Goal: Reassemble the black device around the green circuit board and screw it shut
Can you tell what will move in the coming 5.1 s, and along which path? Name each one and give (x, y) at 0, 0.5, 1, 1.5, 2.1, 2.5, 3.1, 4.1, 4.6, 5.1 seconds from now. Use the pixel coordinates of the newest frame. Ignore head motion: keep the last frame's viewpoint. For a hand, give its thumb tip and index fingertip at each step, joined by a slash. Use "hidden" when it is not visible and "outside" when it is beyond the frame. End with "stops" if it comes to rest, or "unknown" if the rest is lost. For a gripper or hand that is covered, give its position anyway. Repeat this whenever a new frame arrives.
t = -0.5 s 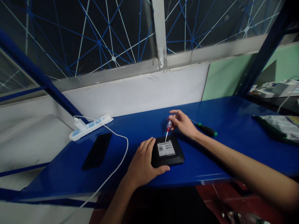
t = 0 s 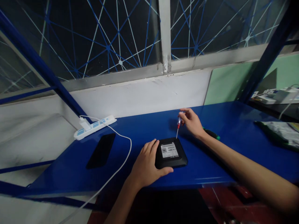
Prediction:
small screwdriver with clear and red handle: (179, 124) (177, 125) (176, 125) (177, 127) (177, 127) (177, 128) (177, 128) (178, 128) (177, 131) hidden
black device with white label: (171, 154) (170, 153) (169, 153) (170, 154) (170, 155) (170, 154) (169, 154) (170, 154) (167, 148) (166, 148)
left hand: (171, 170)/(159, 141) (172, 170)/(160, 142) (170, 170)/(160, 141) (170, 170)/(162, 143) (170, 170)/(160, 143) (170, 171)/(160, 143) (170, 171)/(160, 143) (170, 172)/(161, 145) (167, 161)/(159, 143) (167, 160)/(159, 142)
right hand: (179, 113)/(180, 111) (177, 116)/(178, 111) (179, 115)/(176, 112) (178, 113)/(176, 113) (181, 113)/(175, 111) (177, 115)/(176, 112) (175, 117)/(174, 113) (176, 117)/(176, 109) (174, 120)/(173, 115) unknown

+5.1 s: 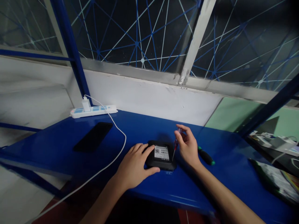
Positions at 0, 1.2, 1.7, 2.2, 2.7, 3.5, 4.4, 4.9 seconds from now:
small screwdriver with clear and red handle: hidden (174, 144) (173, 145) (173, 144) (174, 144) (174, 144) (166, 144) (165, 145)

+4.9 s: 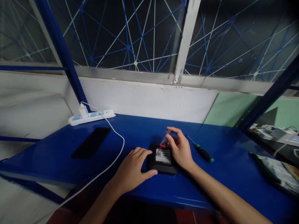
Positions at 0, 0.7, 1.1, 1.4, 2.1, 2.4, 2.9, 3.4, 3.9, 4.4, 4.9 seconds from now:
small screwdriver with clear and red handle: (162, 146) (162, 145) (161, 146) (162, 145) (162, 145) (162, 145) (162, 145) (163, 145) (179, 133) (177, 135) (177, 136)
right hand: (168, 136)/(167, 129) (169, 135)/(165, 126) (168, 135)/(164, 125) (166, 136)/(165, 127) (167, 135)/(164, 127) (168, 136)/(166, 124) (167, 135)/(165, 125) (164, 138)/(165, 128) (181, 124)/(184, 118) (178, 126)/(179, 120) (179, 126)/(179, 122)

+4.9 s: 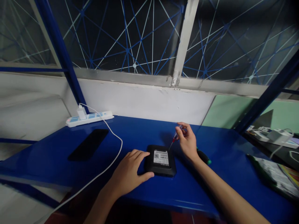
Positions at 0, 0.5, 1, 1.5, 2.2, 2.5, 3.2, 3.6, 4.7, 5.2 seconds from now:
small screwdriver with clear and red handle: (175, 138) (174, 138) (175, 138) (175, 138) (174, 138) (175, 138) (175, 138) (174, 137) (174, 146) (171, 147)
right hand: (176, 128)/(177, 124) (178, 126)/(178, 124) (179, 126)/(178, 125) (181, 125)/(178, 124) (177, 127)/(177, 124) (175, 128)/(177, 125) (178, 126)/(178, 125) (178, 126)/(176, 124) (174, 130)/(174, 127) (169, 132)/(168, 130)

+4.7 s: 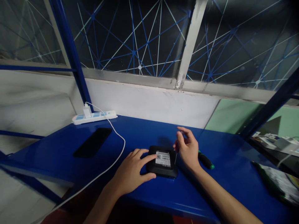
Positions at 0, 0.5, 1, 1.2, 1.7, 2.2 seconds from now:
right hand: (178, 132)/(177, 129) (173, 134)/(172, 132) (174, 133)/(173, 132) stops

